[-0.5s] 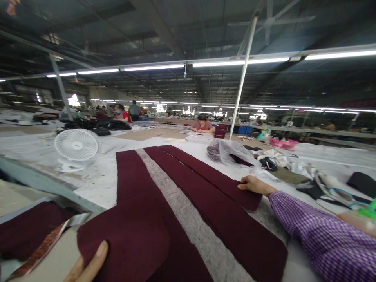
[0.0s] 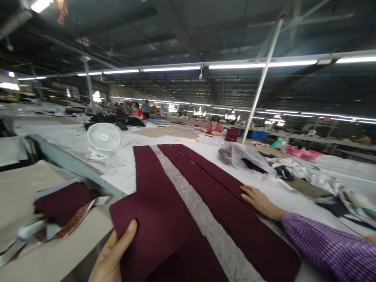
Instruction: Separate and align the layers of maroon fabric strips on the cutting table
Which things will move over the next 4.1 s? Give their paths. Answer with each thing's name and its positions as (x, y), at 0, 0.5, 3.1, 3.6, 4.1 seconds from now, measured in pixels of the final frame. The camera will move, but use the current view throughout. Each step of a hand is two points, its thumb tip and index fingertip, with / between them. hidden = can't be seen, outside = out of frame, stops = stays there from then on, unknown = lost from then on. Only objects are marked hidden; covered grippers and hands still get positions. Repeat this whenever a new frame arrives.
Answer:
stack of maroon fabric pieces: (150, 231) (185, 234) hidden hidden hidden
maroon fabric piece: hidden hidden (263, 206) (261, 206) (247, 205)
left hand: (142, 223)/(134, 209) (164, 225)/(166, 216) unknown
right hand: (244, 195)/(241, 189) (188, 199)/(187, 188) (255, 191)/(255, 190) (255, 192)/(253, 187) (243, 194)/(240, 186)

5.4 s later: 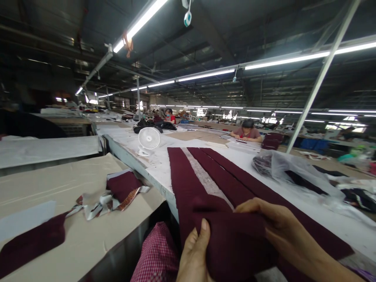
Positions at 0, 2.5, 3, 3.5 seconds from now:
right hand: (239, 215)/(239, 217) (313, 205)/(306, 194) unknown

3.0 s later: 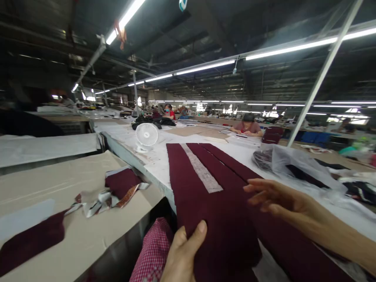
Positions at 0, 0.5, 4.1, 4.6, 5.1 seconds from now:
stack of maroon fabric pieces: (222, 235) (227, 236) hidden hidden (212, 228)
left hand: (205, 217)/(204, 214) (211, 225)/(213, 217) unknown

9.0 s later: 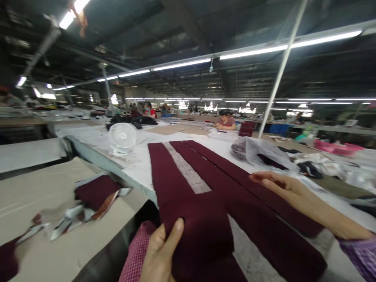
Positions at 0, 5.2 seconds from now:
left hand: (186, 219)/(185, 213) (148, 215)/(145, 223)
right hand: (257, 180)/(249, 177) (277, 211)/(267, 194)

